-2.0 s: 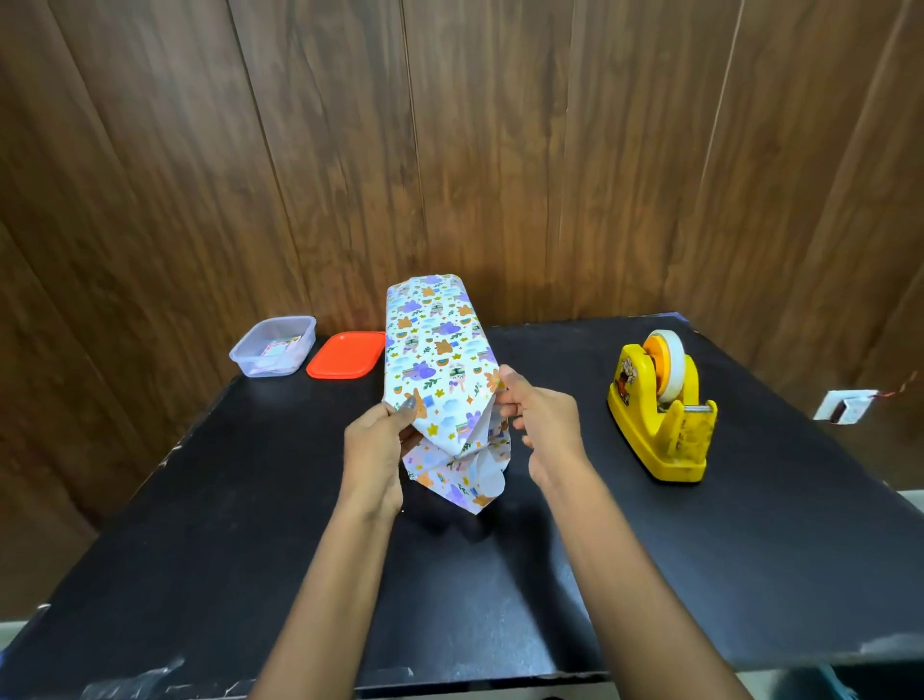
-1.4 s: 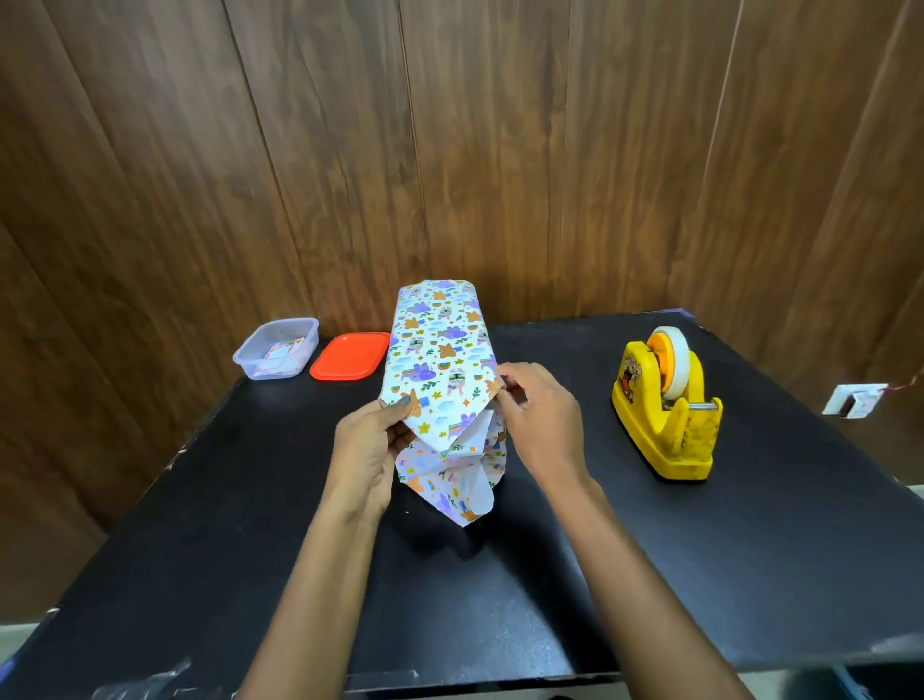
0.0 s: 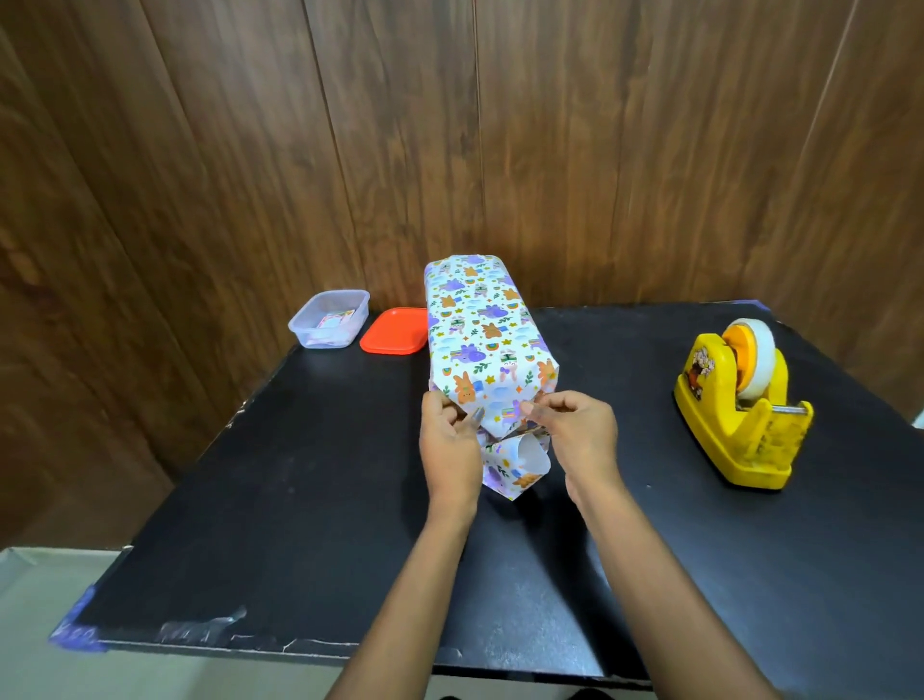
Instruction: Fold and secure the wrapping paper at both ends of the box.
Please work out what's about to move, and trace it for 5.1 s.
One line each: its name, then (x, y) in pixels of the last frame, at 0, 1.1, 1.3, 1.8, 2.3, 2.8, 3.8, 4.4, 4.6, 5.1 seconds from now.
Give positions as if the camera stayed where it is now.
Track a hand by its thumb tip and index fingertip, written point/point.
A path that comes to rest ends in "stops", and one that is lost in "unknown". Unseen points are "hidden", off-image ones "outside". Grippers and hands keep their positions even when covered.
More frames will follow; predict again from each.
left hand: (480, 412)/(472, 396) (503, 422)/(498, 402) (500, 416)/(500, 400) (492, 410)/(508, 407) (502, 427)/(500, 409) (494, 414)/(451, 394) (494, 408)/(496, 428) (510, 415)/(507, 428) (513, 416)/(512, 426) (481, 417)/(481, 433)
right hand: (516, 406)/(524, 412) (498, 407)/(507, 412) (519, 407)/(519, 419) (521, 408)/(517, 417) (522, 418)/(519, 414) (529, 419)/(518, 407) (524, 416)/(519, 418) (534, 409)/(521, 403) (530, 392)/(527, 396) (525, 400)/(530, 406)

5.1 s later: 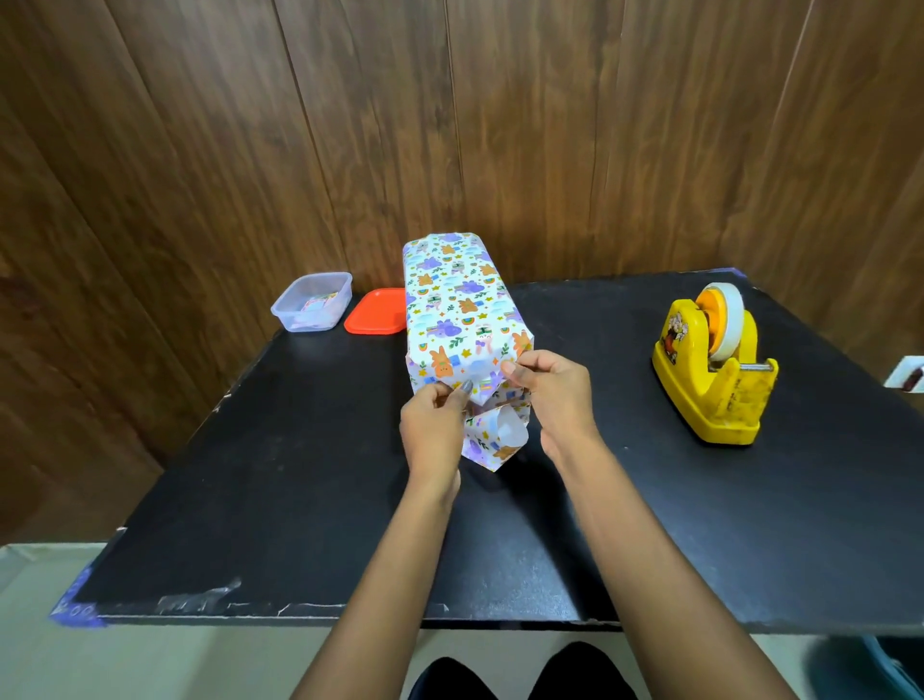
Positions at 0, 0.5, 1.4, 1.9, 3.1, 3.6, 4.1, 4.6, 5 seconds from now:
box wrapped in patterned gift paper: (463, 326) (460, 322) (463, 314) (463, 315) (454, 313) (457, 303) stops
left hand: (462, 388)/(463, 403) (472, 384)/(471, 383) (504, 373)/(499, 381) (488, 372)/(483, 386) (441, 337)/(424, 334) (501, 367)/(487, 290) (499, 362)/(489, 286) stops
right hand: (504, 369)/(509, 375) (504, 381)/(502, 363) (510, 373)/(502, 355) (509, 361)/(516, 353) (501, 361)/(510, 344) (497, 355)/(523, 340) (508, 366)/(522, 338) (517, 364)/(518, 338) (534, 358)/(532, 345)

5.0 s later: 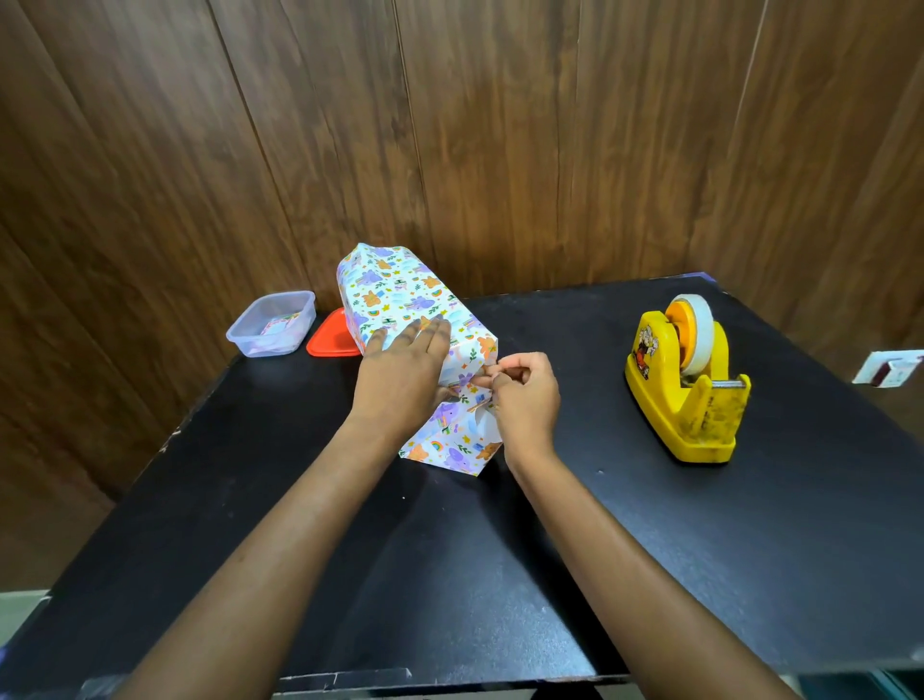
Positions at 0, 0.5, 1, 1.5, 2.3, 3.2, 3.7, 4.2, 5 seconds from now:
box wrapped in patterned gift paper: (416, 326) (415, 328) (434, 330) stops
left hand: (460, 381)/(445, 307) (465, 383)/(452, 306) (464, 389)/(460, 311) (462, 395)/(457, 315) (465, 392)/(460, 315) (464, 388)/(459, 309) (461, 390)/(458, 310) (463, 389)/(458, 308) (463, 372)/(462, 315)
right hand: (501, 381)/(498, 369) (484, 334)/(469, 330) (559, 314)/(552, 312) (706, 363)/(726, 367) (734, 381)/(719, 396) (488, 397)/(486, 396) (494, 390)/(480, 395) (484, 392)/(482, 378) (473, 383)/(499, 373)

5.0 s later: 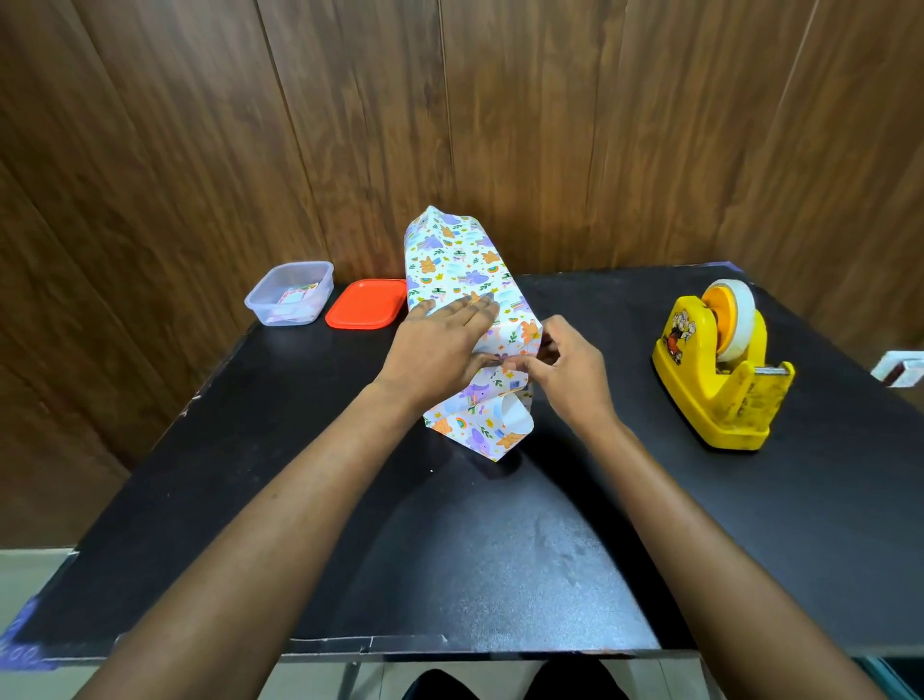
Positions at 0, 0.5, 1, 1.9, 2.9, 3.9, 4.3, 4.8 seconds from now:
left hand: (497, 348)/(498, 289) (491, 367)/(495, 292) (486, 373)/(497, 290) (490, 370)/(498, 288) (483, 375)/(473, 286) (499, 361)/(499, 314) (493, 361)/(493, 319) (497, 368)/(494, 330)
right hand: (506, 360)/(532, 351) (576, 339)/(582, 324) (752, 345)/(770, 360) (769, 376)/(768, 394) (518, 390)/(519, 397) (509, 370)/(507, 376) (500, 370)/(499, 365) (502, 369)/(488, 402)

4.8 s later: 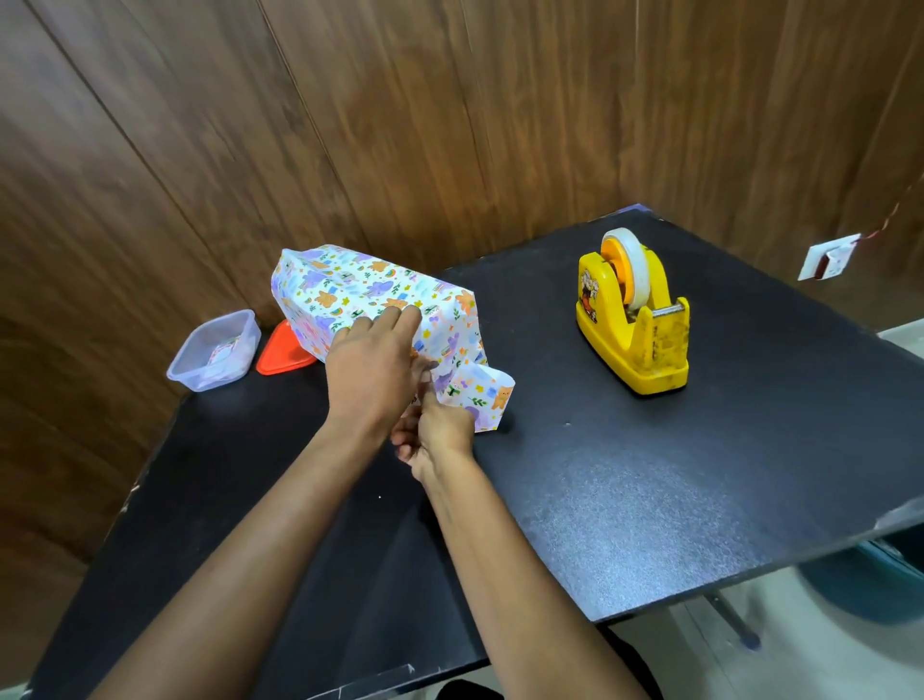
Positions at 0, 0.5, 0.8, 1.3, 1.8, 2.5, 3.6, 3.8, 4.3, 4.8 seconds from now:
box wrapped in patterned gift paper: (383, 310) (380, 313) (363, 322) (409, 318) (405, 330) (404, 338) (410, 333) stops
left hand: (418, 375)/(400, 340) (423, 369)/(398, 339) (395, 359)/(383, 333) (434, 416)/(385, 377) (376, 426)/(410, 421) (391, 417)/(409, 410) (426, 371)/(427, 375) (419, 374)/(422, 374) (381, 358)/(395, 395) (409, 430)/(408, 456)
right hand: (423, 375)/(412, 413) (415, 396)/(408, 420) (504, 305)/(501, 328) (421, 218)/(417, 269) (408, 328)/(408, 326) (453, 324)/(420, 323) (444, 353)/(454, 380) (452, 333)/(462, 383) (457, 333)/(478, 366) (464, 370)/(419, 355)

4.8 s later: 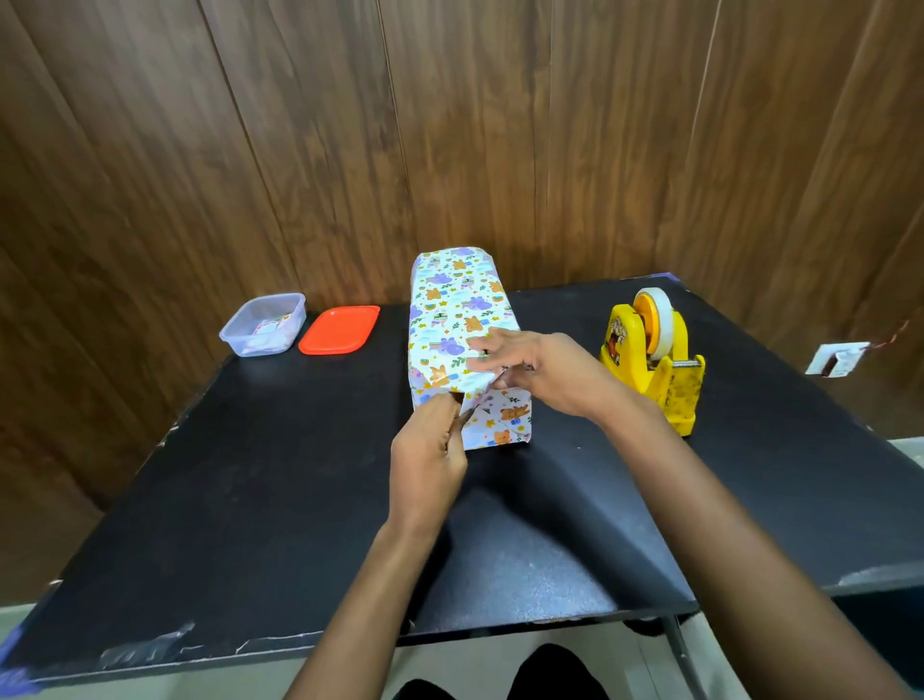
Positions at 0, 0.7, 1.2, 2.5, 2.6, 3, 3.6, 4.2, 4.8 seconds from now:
left hand: (448, 418)/(447, 437) (461, 393)/(469, 407) (467, 376)/(465, 404) (424, 414)/(429, 394) (421, 414)/(430, 409) (405, 400)/(405, 397) (433, 401)/(442, 395) (433, 398)/(444, 391) (441, 364)/(446, 363)
right hand: (502, 378)/(467, 357) (483, 390)/(458, 356) (502, 375)/(459, 354) (482, 397)/(451, 372) (475, 397)/(447, 373) (477, 387)/(444, 375) (474, 403)/(439, 379) (477, 374)/(479, 392) (509, 347)/(496, 376)

